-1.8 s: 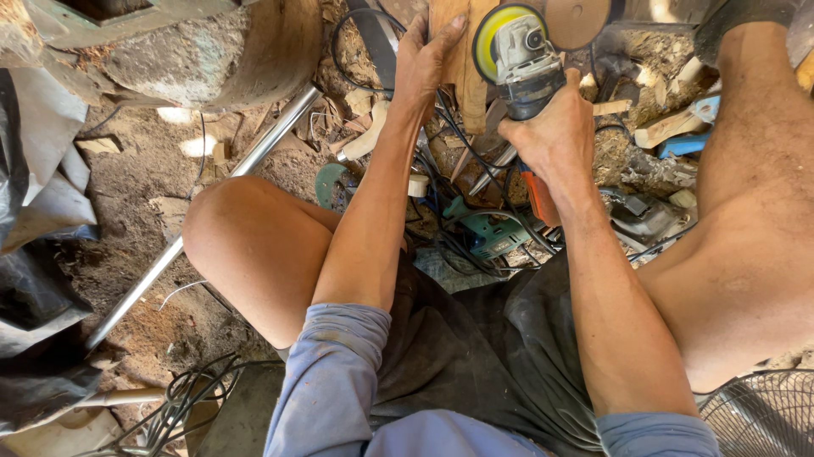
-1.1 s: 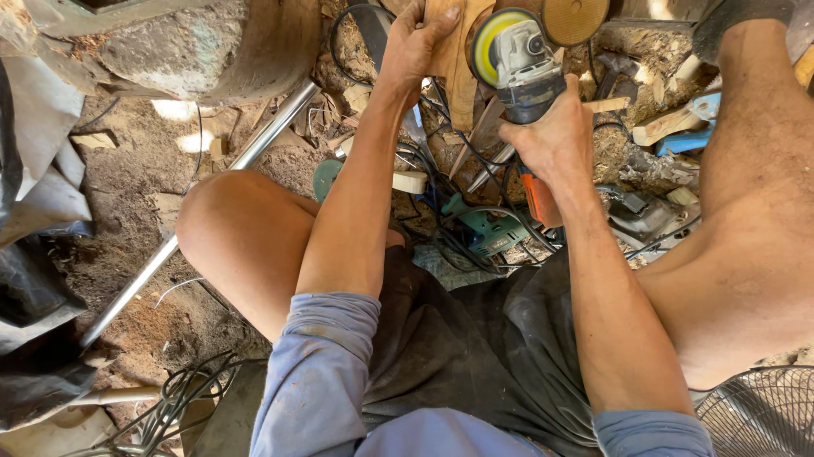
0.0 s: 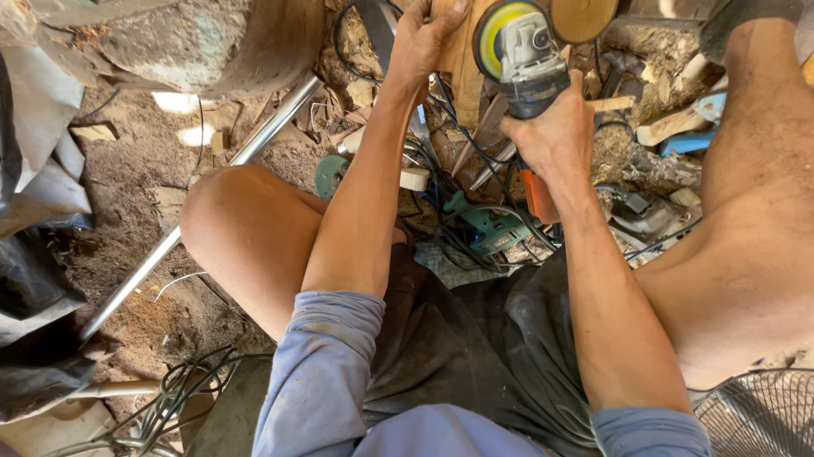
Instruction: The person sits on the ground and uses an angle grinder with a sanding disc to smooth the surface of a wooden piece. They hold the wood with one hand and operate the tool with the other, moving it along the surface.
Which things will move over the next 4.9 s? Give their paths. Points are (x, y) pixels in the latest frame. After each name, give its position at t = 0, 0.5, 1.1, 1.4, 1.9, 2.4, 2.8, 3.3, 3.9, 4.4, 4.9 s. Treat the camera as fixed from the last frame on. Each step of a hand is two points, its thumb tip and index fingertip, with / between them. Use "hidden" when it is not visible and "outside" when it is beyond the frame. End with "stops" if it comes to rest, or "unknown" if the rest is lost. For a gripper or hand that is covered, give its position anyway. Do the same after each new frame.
orange and black angle grinder with yellow disc: (534, 96) (529, 97) (538, 95) (531, 98) (533, 96) (531, 96) (529, 96) (529, 94) (534, 99) (531, 95) (589, 87)
left hand: (457, 14)/outside (458, 13)/outside (456, 13)/outside (459, 13)/outside (458, 10)/outside (461, 9)/outside (461, 11)/outside (459, 17)/outside (467, 30)/(451, 8) (467, 26)/(453, 4) (445, 28)/(451, 21)
right hand: (503, 129)/(544, 92) (505, 126)/(546, 88) (502, 126)/(545, 90) (505, 124)/(547, 88) (506, 123)/(549, 86) (504, 124)/(547, 85) (502, 118)/(545, 85) (503, 117)/(546, 85) (504, 125)/(546, 95) (502, 121)/(549, 91) (546, 113)/(587, 74)

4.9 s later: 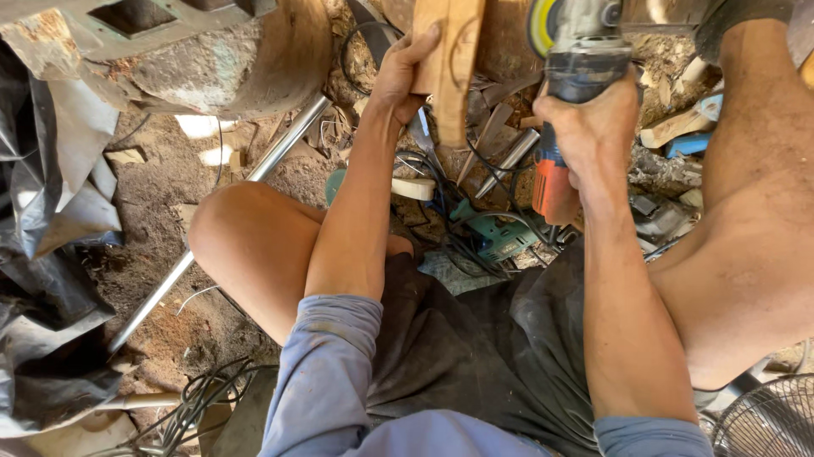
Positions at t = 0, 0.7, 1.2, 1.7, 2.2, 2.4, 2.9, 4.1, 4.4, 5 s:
orange and black angle grinder with yellow disc: (579, 86) (520, 105) (518, 105) (529, 104) (519, 104) (517, 105) (592, 91) (521, 104) (551, 101) (523, 103)
left hand: (439, 39)/(446, 33) (453, 36)/(444, 19) (454, 38)/(444, 24) (452, 33)/(442, 15) (457, 34)/(449, 19) (455, 35)/(448, 19) (435, 36)/(452, 35) (459, 44)/(446, 25) stops
right hand: (538, 113)/(576, 74) (495, 133)/(533, 95) (494, 135)/(532, 97) (503, 132)/(549, 90) (495, 134)/(537, 95) (494, 135)/(536, 96) (547, 108)/(569, 82) (495, 131)/(530, 98) (514, 131)/(552, 92) (498, 130)/(534, 99)

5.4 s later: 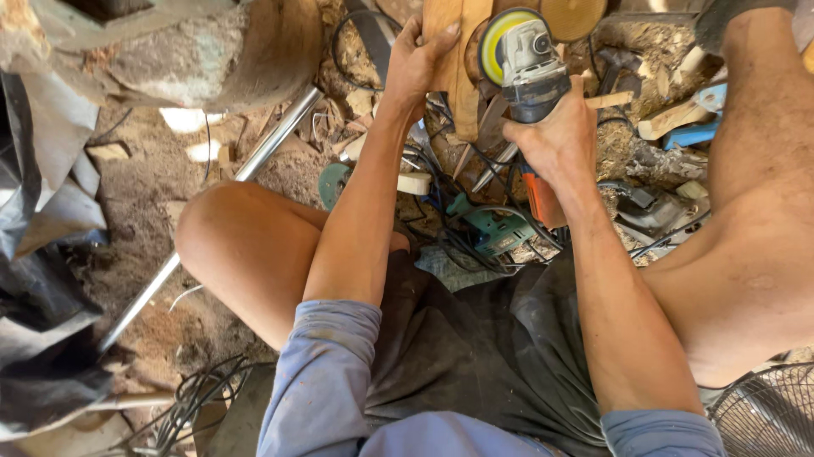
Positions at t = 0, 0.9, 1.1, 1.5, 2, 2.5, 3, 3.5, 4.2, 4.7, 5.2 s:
orange and black angle grinder with yellow disc: (535, 99) (550, 101) (587, 88) (536, 99) (522, 97) (528, 100) (515, 100) (535, 101) (517, 100) (530, 91) (570, 82)
wooden piece with curved cutout: (457, 55) (446, 55) (439, 55) (447, 47) (449, 51) (449, 54) (450, 54) (452, 58) (453, 52) (454, 46) (479, 40)
left hand: (454, 29)/(443, 14) (441, 27)/(443, 17) (425, 25)/(443, 23) (443, 25)/(435, 12) (447, 25)/(439, 10) (446, 25)/(439, 12) (450, 29)/(440, 14) (449, 26)/(440, 9) (452, 27)/(439, 3) (452, 26)/(436, 8) (589, 304)/(597, 305)
right hand: (508, 130)/(550, 89) (514, 126)/(550, 80) (543, 110)/(562, 81) (508, 131)/(543, 95) (496, 131)/(534, 89) (505, 131)/(545, 88) (492, 130)/(536, 88) (505, 127)/(546, 80) (494, 124)/(533, 88) (506, 118)/(547, 76) (535, 105)/(563, 72)

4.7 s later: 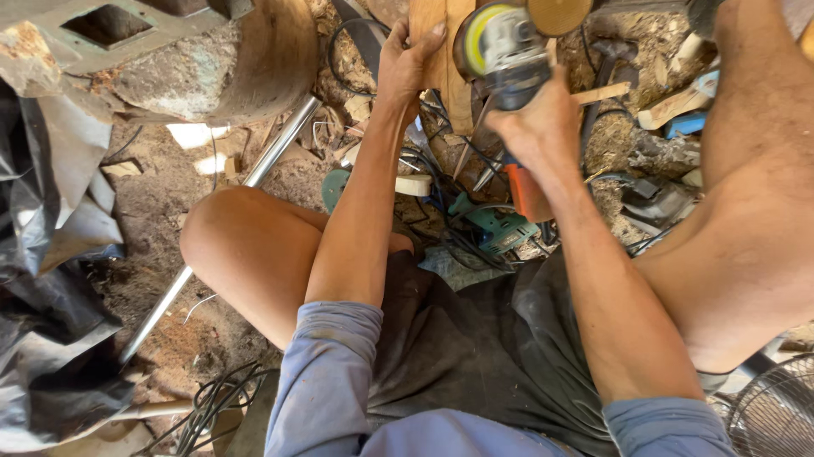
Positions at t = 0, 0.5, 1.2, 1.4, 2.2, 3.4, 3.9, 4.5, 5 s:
orange and black angle grinder with yellow disc: (518, 91) (556, 81) (551, 99) (526, 79) (677, 96) (589, 89) (660, 160) (604, 151) (622, 131)
wooden piece with curved cutout: (444, 52) (461, 45) (461, 45) (461, 45) (461, 45) (461, 45) (461, 45) (461, 45) (450, 70)
left hand: (440, 33)/(424, 17) (565, 293)/(573, 294) (560, 284)/(553, 281) (510, 211)/(479, 175) (653, 207)/(613, 143) (598, 191)/(551, 108) (631, 256)/(611, 168) (591, 261)/(556, 158) (444, 80)/(420, 74)
right hand: (495, 119)/(534, 76) (522, 104)/(548, 72) (516, 135)/(534, 118) (496, 119)/(511, 103) (727, 324)/(720, 315) (744, 320)/(740, 312) (669, 175)/(620, 153) (586, 156)/(574, 137) (608, 136)/(597, 129)

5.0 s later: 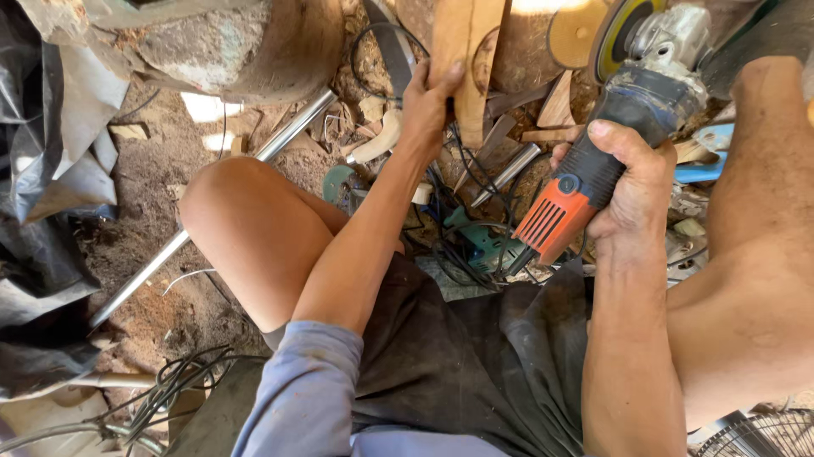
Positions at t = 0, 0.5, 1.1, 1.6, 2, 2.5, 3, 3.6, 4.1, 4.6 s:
orange and black angle grinder with yellow disc: (617, 129) (613, 138) (531, 127) (522, 126) (522, 127) (535, 128) (521, 125) (524, 121) (533, 117) (526, 116)
wooden piece with curved cutout: (466, 57) (458, 64) (455, 72) (453, 74) (457, 74) (458, 74) (457, 72) (463, 74) stops
left hand: (459, 66)/(437, 60) (437, 66)/(440, 64) (454, 73)/(440, 56) (454, 71)/(444, 52) (455, 72)/(443, 55) (456, 69)/(446, 52) (457, 69)/(446, 48) (461, 71)/(447, 50) stops
right hand: (602, 132)/(595, 126) (586, 142)/(591, 127) (503, 152)/(535, 119) (496, 152)/(527, 116) (495, 153)/(530, 115) (508, 154)/(546, 121) (495, 152)/(533, 116) (496, 145)/(528, 115) (504, 143)/(539, 113) (496, 141)/(522, 116)

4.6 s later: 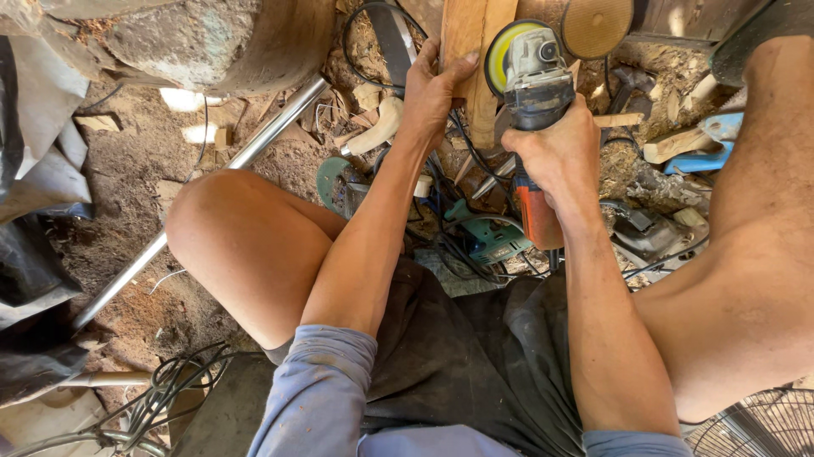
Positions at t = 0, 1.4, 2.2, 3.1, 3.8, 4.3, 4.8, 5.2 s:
orange and black angle grinder with yellow disc: (539, 112) (539, 123) (537, 121) (580, 110) (530, 119) (529, 120) (552, 121) (534, 122)
wooden piece with curved cutout: (474, 60) (467, 63) (471, 66) (451, 53) (462, 59) stops
left hand: (472, 58)/(455, 33) (465, 57)/(450, 33) (470, 61)/(452, 36) (435, 46)/(442, 36) (460, 57)/(451, 41) stops
right hand: (507, 138)/(534, 111) (511, 149)/(544, 114) (508, 145)/(539, 112) (540, 133)/(575, 97) (504, 148)/(542, 100) (502, 146)/(543, 103) (519, 144)/(559, 100) (507, 148)/(540, 108)

